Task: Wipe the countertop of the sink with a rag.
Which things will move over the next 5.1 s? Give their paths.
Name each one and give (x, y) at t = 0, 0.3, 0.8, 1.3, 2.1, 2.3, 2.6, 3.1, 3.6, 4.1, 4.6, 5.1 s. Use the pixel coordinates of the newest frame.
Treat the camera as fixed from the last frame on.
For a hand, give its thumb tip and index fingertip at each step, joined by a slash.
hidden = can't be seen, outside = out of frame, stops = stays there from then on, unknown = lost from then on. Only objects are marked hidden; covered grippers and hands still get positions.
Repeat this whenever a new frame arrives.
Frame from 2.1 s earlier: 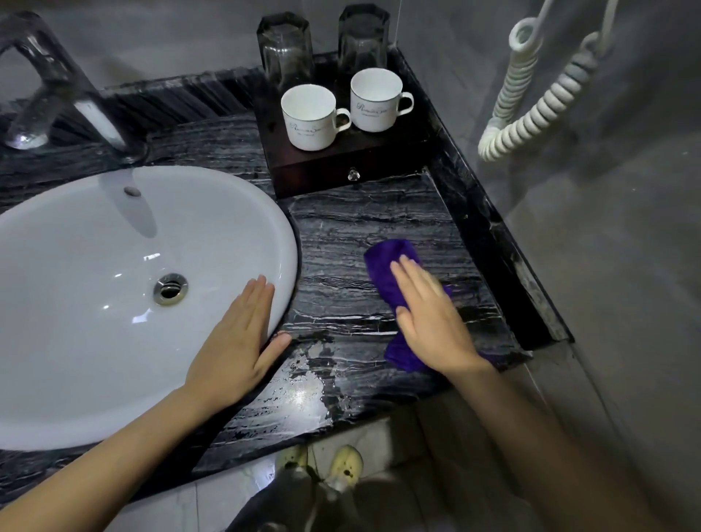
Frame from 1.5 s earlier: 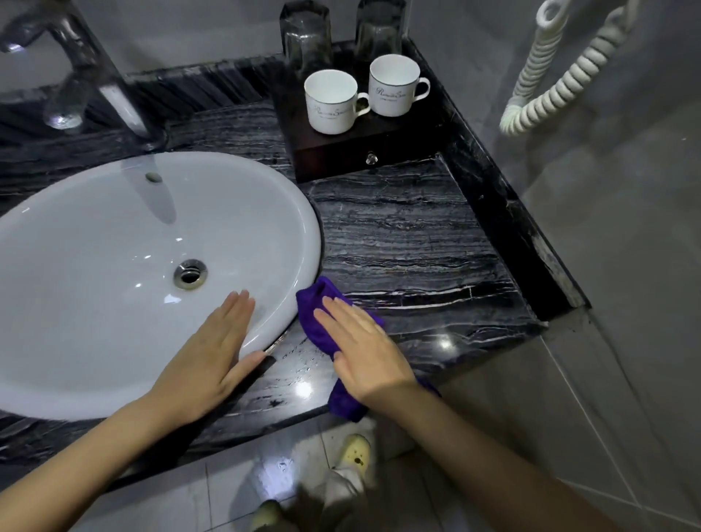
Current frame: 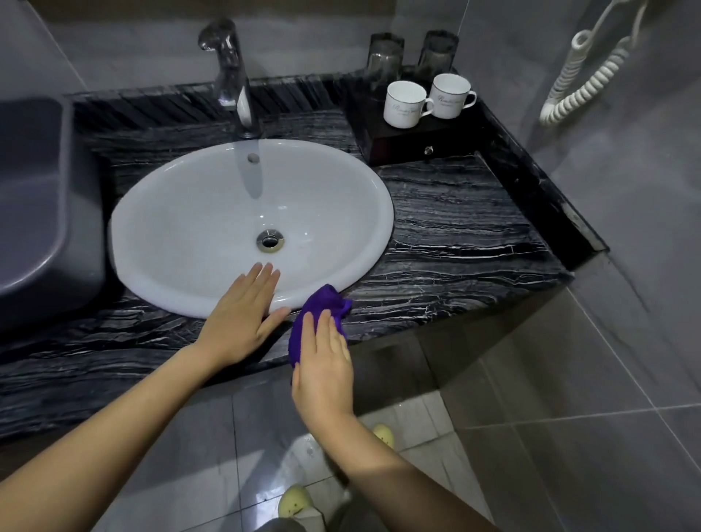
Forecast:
purple rag: (318, 318) (300, 344) (360, 310) (318, 328) (178, 355) (136, 374) (93, 383) (2, 354) outside (4, 343) outside outside
left hand: (290, 310)/(275, 270) (297, 324)/(305, 284) (358, 302)/(364, 300) (172, 371)/(143, 344) (119, 384)/(104, 354) (111, 402)/(115, 391) (75, 392)/(81, 384) outside outside outside outside outside
right hand: (292, 383)/(307, 323) (292, 332)/(296, 294) (351, 316)/(354, 275) (294, 339)/(320, 297) (159, 376)/(163, 326) (136, 381)/(127, 344) (63, 392)/(55, 362) (27, 302)/(23, 307) (21, 268)/(17, 276) (19, 271)/(13, 271) (30, 257)/(18, 268) (66, 264)/(69, 271)

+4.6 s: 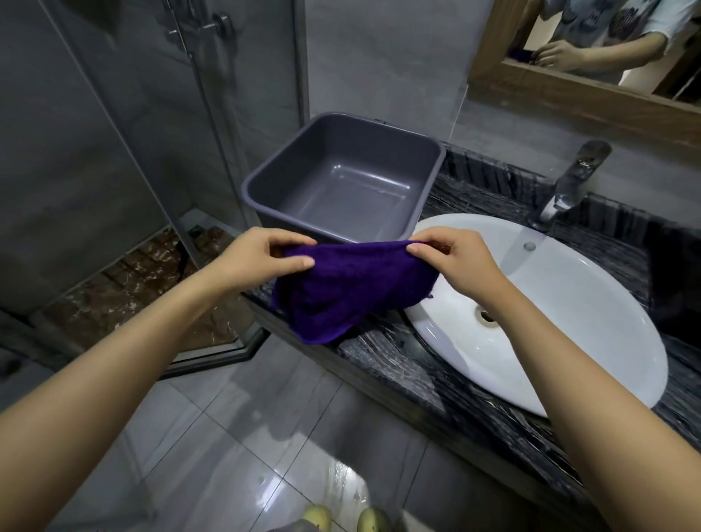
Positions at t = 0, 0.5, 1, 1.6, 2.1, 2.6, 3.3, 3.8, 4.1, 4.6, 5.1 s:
purple rag: (350, 285) (351, 287) (338, 285) (319, 300) (344, 279) (339, 290) (346, 291) (330, 291) (341, 302) (361, 317) (357, 312)
left hand: (312, 262)/(317, 242) (312, 261)/(317, 256) (311, 239)/(340, 217) (320, 245)/(324, 218) (295, 266)/(295, 256) (282, 286)/(287, 245) (319, 258)/(317, 269) (329, 269)/(349, 259) (312, 279)/(329, 270) (310, 334)/(322, 316) (301, 315)/(316, 299)
right hand: (409, 246)/(402, 249) (417, 260)/(415, 265) (408, 287)/(410, 289) (344, 279)/(330, 273) (383, 221)/(374, 221) (402, 258)/(399, 240) (371, 252)/(385, 259) (379, 277)/(359, 232) (371, 282)/(367, 277) (384, 349)/(387, 338) (367, 345)/(371, 319)

